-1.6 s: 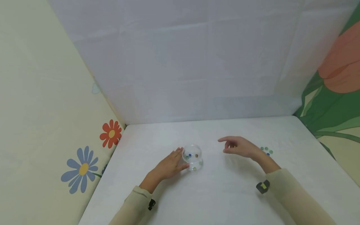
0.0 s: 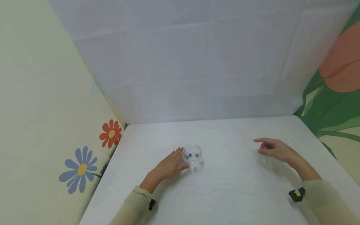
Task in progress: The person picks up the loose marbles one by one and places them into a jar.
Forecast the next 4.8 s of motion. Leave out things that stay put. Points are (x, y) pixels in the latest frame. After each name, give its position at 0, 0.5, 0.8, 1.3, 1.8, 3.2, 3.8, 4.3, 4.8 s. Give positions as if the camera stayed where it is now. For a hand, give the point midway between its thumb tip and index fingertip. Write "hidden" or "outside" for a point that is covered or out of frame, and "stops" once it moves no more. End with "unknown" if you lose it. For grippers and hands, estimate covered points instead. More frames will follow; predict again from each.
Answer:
green glass marble: (271, 151) (271, 151) (271, 151) (271, 151) (271, 151) (273, 152) (273, 152) (273, 151) (263, 149)
right hand: (249, 146) (258, 148) (262, 150) (265, 151) (267, 153) (268, 152) (269, 152) (268, 151) (256, 150)

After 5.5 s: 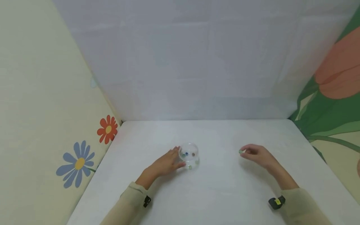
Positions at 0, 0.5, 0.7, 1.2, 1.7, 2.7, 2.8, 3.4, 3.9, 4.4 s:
green glass marble: (241, 152) (229, 150) (225, 149) (215, 148) (206, 146) (193, 148) (193, 148) hidden hidden hidden
right hand: (234, 152) (223, 150) (219, 150) (209, 148) (201, 147) (188, 149) (187, 149) (188, 147) (194, 145) (205, 144)

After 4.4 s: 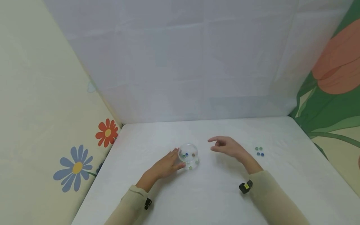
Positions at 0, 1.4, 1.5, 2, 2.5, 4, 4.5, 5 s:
right hand: (204, 145) (239, 142) (241, 143) (249, 143) (254, 145) (256, 149) (256, 149) (254, 147)

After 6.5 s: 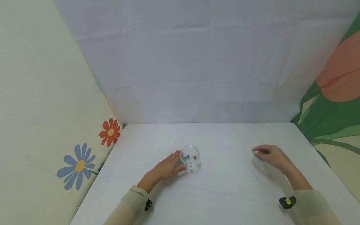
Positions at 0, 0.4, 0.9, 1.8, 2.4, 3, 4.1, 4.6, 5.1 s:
green glass marble: (253, 152) (249, 153) (243, 153) (228, 151) (217, 151) (206, 152) (193, 154) stops
right hand: (247, 153) (243, 153) (237, 153) (222, 151) (211, 152) (201, 153) (187, 155) (186, 154) (189, 153)

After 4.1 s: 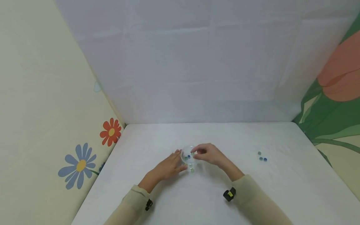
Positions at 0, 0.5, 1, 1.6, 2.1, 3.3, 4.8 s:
right hand: (186, 155) (185, 154) (188, 152) (199, 151) (208, 150) (229, 151) (250, 154)

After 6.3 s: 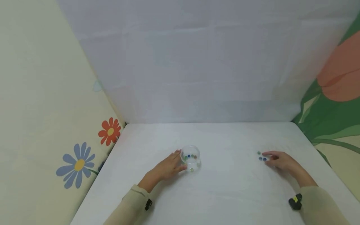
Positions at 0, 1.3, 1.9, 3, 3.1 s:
dark blue glass marble: (264, 159) (265, 158) (260, 153) (250, 150) (249, 150)
right hand: (259, 159) (260, 158) (254, 154) (242, 151) (242, 151)

